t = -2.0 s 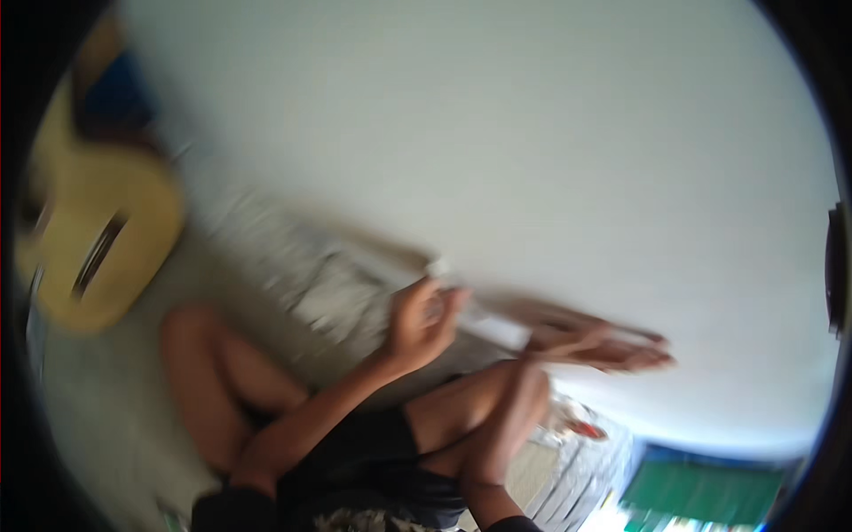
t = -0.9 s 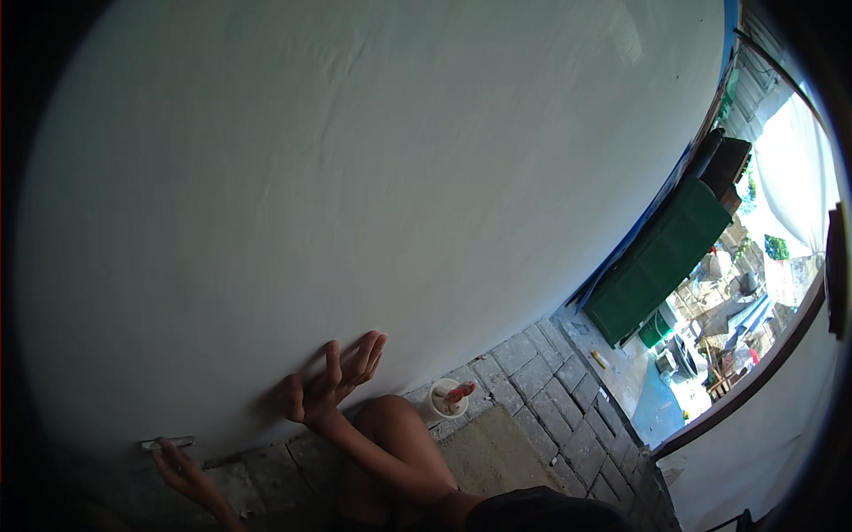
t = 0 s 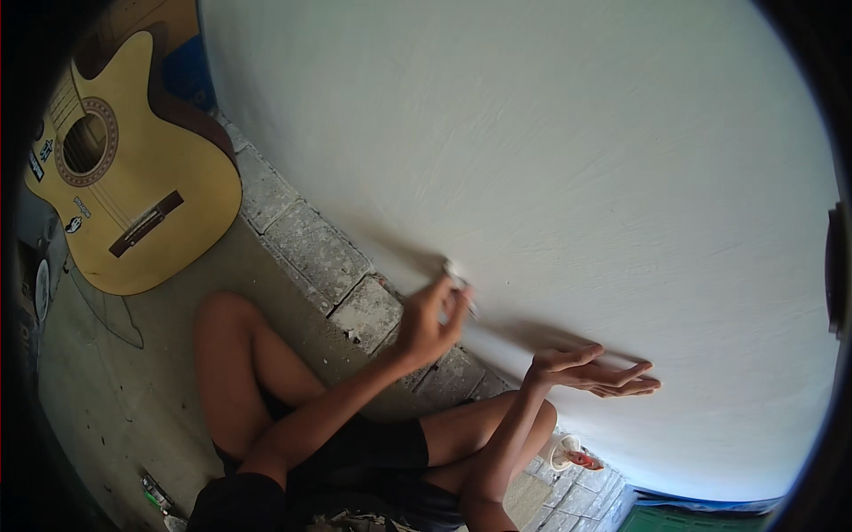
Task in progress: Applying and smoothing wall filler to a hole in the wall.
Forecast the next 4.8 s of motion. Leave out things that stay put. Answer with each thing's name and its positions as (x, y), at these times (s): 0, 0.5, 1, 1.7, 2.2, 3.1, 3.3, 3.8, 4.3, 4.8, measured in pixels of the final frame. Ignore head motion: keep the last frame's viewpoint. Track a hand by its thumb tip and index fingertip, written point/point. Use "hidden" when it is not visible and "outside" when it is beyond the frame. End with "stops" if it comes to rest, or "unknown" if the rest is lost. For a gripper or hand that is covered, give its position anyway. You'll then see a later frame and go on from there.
folded piece of sandpaper: (461, 285) (503, 328) (482, 287) (503, 316) (498, 304) (470, 268) (443, 258) (488, 259) (647, 292) (739, 262)
left hand: (474, 297)/(471, 296) (502, 327)/(496, 323) (487, 300)/(486, 296) (496, 306)/(498, 300) (495, 299)/(497, 294) (468, 275)/(468, 275) (454, 269)/(456, 272) (484, 248)/(480, 255) (653, 286)/(644, 284) (728, 277)/(719, 279)
right hand: (605, 348)/(653, 366) (599, 345)/(648, 361) (605, 347)/(653, 361) (610, 351)/(657, 362) (611, 347)/(658, 361) (613, 352)/(658, 364) (604, 352)/(652, 367) (588, 337)/(637, 356) (635, 355)/(673, 361) (624, 350)/(663, 353)

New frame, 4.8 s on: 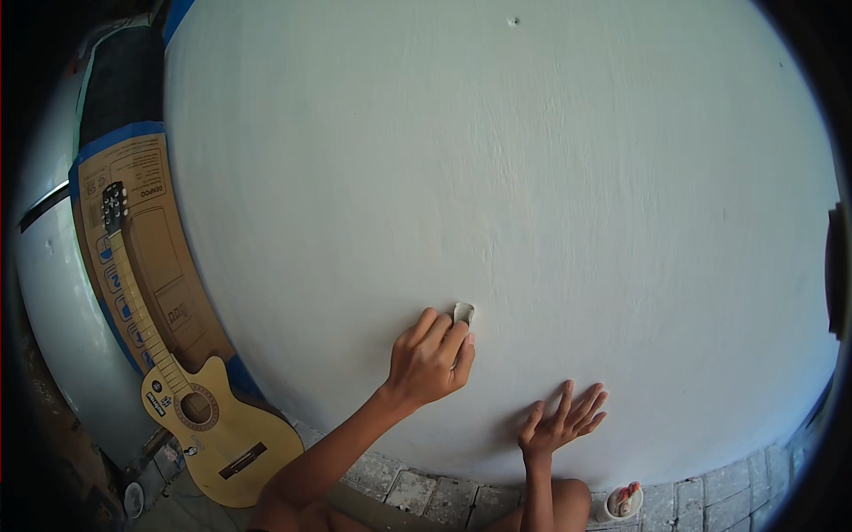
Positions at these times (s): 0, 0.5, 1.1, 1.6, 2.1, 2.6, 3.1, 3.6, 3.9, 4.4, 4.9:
folded piece of sandpaper: (463, 321) (446, 315) (443, 234) (443, 235) (463, 254) (480, 264) (479, 272) (511, 298) (460, 206) (495, 205) (475, 173)
left hand: (466, 331)/(454, 341) (456, 323)/(444, 333) (465, 261)/(450, 276) (465, 252)/(452, 268) (484, 263)/(468, 284) (489, 263)/(474, 287) (488, 272)/(471, 296) (518, 293)/(497, 311) (477, 210)/(462, 240) (510, 228)/(496, 248) (493, 191)/(477, 218)

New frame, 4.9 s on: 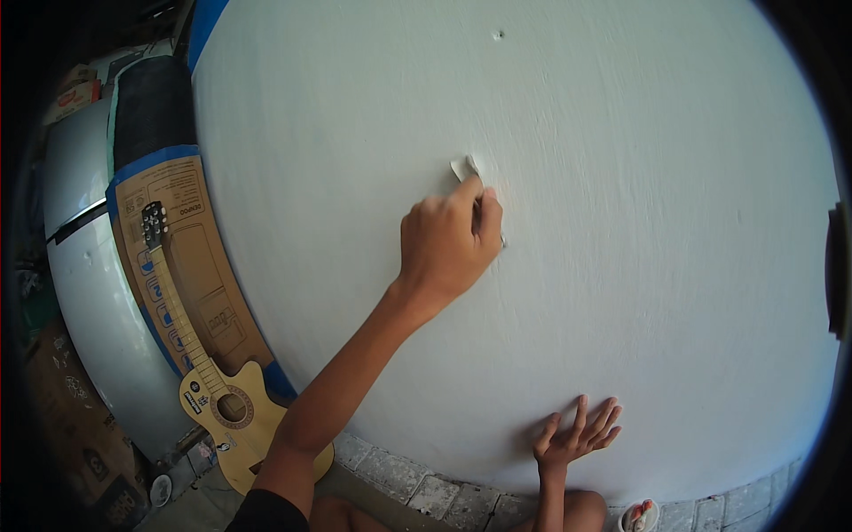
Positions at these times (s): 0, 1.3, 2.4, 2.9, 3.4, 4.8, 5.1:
folded piece of sandpaper: (477, 190) (455, 230) (477, 279) (474, 274) (460, 383) (418, 360) (427, 368)
left hand: (495, 207)/(481, 234) (476, 250)/(466, 263) (475, 289)/(462, 298) (465, 283)/(455, 292) (461, 385)/(454, 394) (417, 356)/(415, 369) (430, 367)/(427, 378)
right hand: (559, 417)/(583, 395) (560, 417)/(586, 395) (565, 418)/(592, 398) (572, 412)/(598, 392) stops

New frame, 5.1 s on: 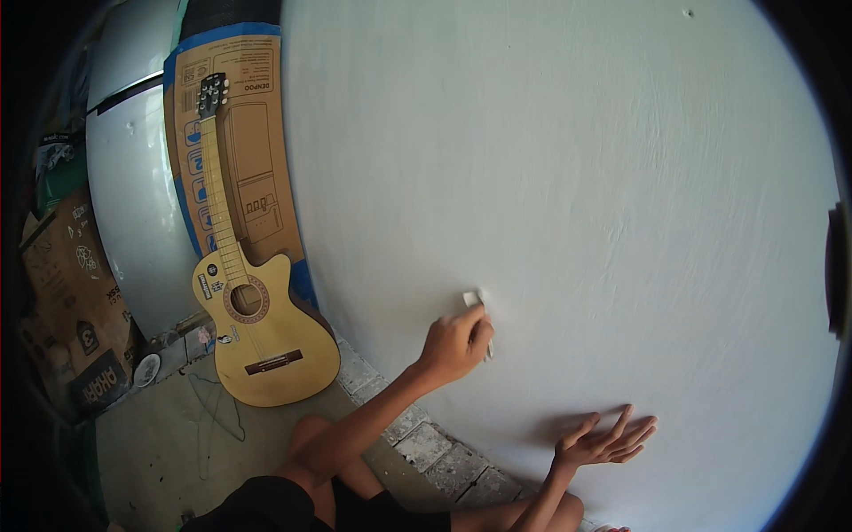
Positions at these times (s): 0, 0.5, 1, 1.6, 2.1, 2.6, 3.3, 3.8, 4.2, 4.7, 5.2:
folded piece of sandpaper: (481, 315) (493, 329) (459, 288) (469, 284) (502, 314) (493, 293) (463, 262) (510, 327) (493, 317) (451, 279) (502, 330)
left hand: (484, 315)/(476, 326) (491, 318)/(483, 328) (475, 300)/(473, 308) (484, 301)/(481, 304) (500, 319)/(497, 320) (504, 312)/(501, 319) (484, 283)/(484, 289) (501, 322)/(500, 327) (494, 321)/(490, 326) (469, 294)/(469, 301) (503, 333)/(498, 336)

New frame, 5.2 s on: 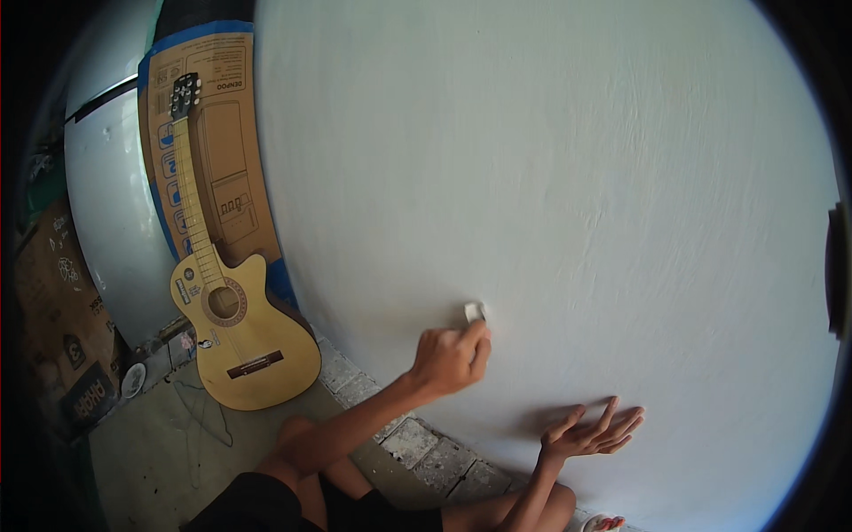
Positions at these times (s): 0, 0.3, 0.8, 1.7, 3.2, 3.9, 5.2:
folded piece of sandpaper: (478, 322) (482, 325) (441, 277) (504, 322) (489, 299) (504, 330) (428, 267)
left hand: (480, 325)/(475, 329) (477, 322)/(476, 324) (464, 298)/(463, 302) (502, 326)/(500, 328) (493, 309)/(486, 313) (489, 307)/(491, 328) (425, 263)/(436, 284)

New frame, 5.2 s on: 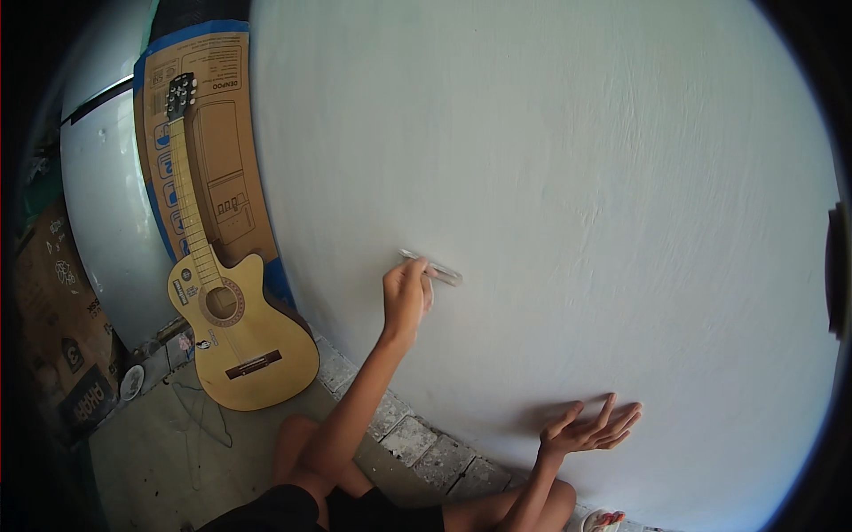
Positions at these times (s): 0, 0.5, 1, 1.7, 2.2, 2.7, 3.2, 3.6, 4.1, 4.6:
folded piece of sandpaper: (430, 267) (439, 276) (482, 319) (463, 296) (473, 316) (418, 255) (465, 305) (470, 315) (480, 355) (440, 307)
left hand: (427, 264)/(437, 285) (430, 268)/(439, 288) (462, 292)/(467, 314) (449, 281)/(455, 307) (467, 303)/(466, 327) (420, 255)/(428, 279) (458, 296)/(461, 319) (477, 305)/(468, 329) (484, 336)/(468, 359) (456, 305)/(448, 332)

